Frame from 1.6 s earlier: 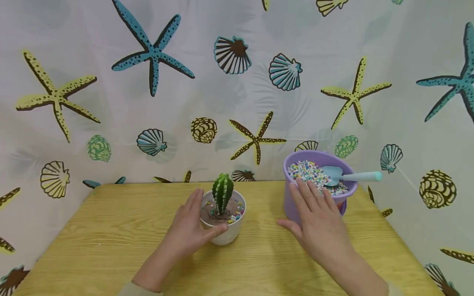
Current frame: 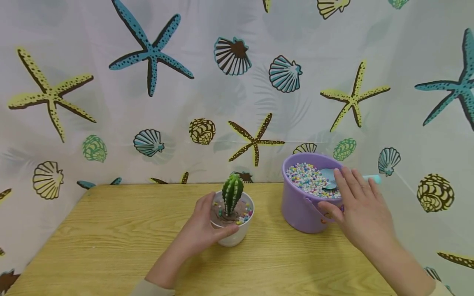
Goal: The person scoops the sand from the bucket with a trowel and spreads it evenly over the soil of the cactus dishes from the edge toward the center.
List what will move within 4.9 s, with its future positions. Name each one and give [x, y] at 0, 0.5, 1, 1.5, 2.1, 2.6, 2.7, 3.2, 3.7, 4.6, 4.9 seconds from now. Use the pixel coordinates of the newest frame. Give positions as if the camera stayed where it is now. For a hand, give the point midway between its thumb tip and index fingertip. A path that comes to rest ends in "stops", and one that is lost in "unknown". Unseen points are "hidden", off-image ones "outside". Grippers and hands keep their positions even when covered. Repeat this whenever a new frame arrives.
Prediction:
light blue trowel: [333, 178] [333, 178] [333, 178] [344, 180] [344, 179] [346, 177] [346, 176] [347, 179] [349, 179] [342, 182] [339, 181]
right hand: [307, 183] [325, 176] [330, 171] [330, 171] [332, 179] [336, 176] [337, 176] [338, 177] [340, 175] [330, 178] [326, 179]

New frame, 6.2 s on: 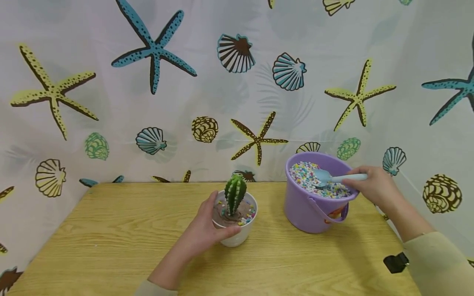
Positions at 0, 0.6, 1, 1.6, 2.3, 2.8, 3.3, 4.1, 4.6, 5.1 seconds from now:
right hand: [320, 175] [320, 176] [320, 176] [320, 176] [320, 175] [320, 174] [323, 173] [330, 173] stops

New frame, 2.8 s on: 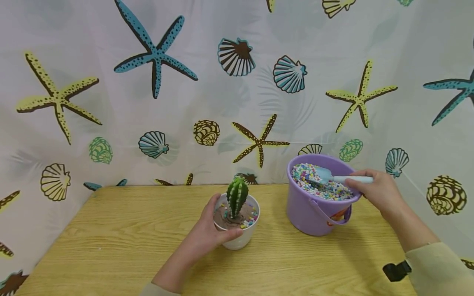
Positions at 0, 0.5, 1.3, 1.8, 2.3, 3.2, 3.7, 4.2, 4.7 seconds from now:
light blue trowel: [338, 178] [340, 176] [345, 175] [344, 177] [341, 177] [324, 185] [312, 192] [303, 199] [295, 205]
right hand: [322, 176] [325, 175] [332, 175] [332, 176] [330, 177] [316, 183] [307, 189] [299, 195] [292, 200]

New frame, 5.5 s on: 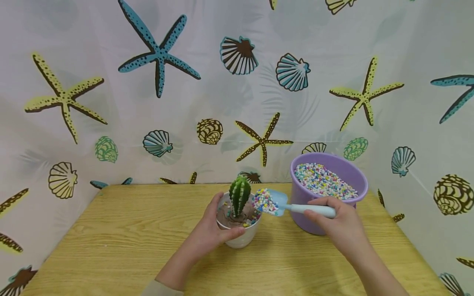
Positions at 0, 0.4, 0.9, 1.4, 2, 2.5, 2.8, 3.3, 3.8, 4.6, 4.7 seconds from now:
light blue trowel: [291, 207] [288, 206] [285, 205] [282, 205] stops
right hand: [286, 202] [282, 201] [279, 200] [276, 200] [274, 202] stops

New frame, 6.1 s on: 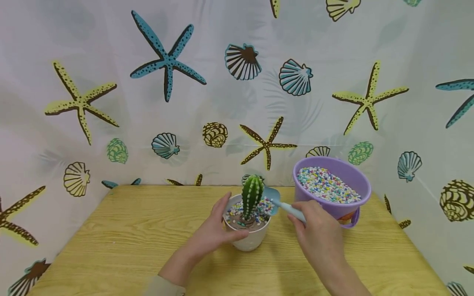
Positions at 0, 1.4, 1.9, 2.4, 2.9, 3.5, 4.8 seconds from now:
light blue trowel: [281, 204] [281, 204] [281, 202] [280, 202] [281, 202] [288, 199] [342, 178]
right hand: [273, 204] [272, 205] [273, 205] [272, 204] [272, 204] [281, 201] [333, 178]

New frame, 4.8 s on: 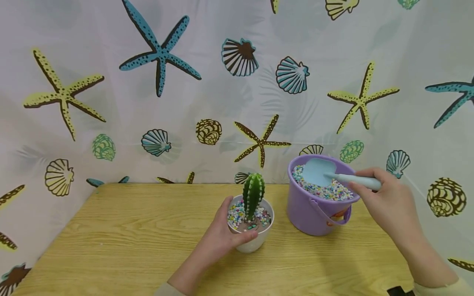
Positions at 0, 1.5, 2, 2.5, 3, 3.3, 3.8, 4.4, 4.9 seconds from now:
light blue trowel: [338, 176] [351, 191] [345, 191] [338, 189] [332, 186] [328, 185] [328, 185] [329, 183] [331, 182]
right hand: [328, 176] [338, 184] [331, 185] [323, 183] [315, 183] [313, 181] [312, 180] [314, 180] [317, 179]

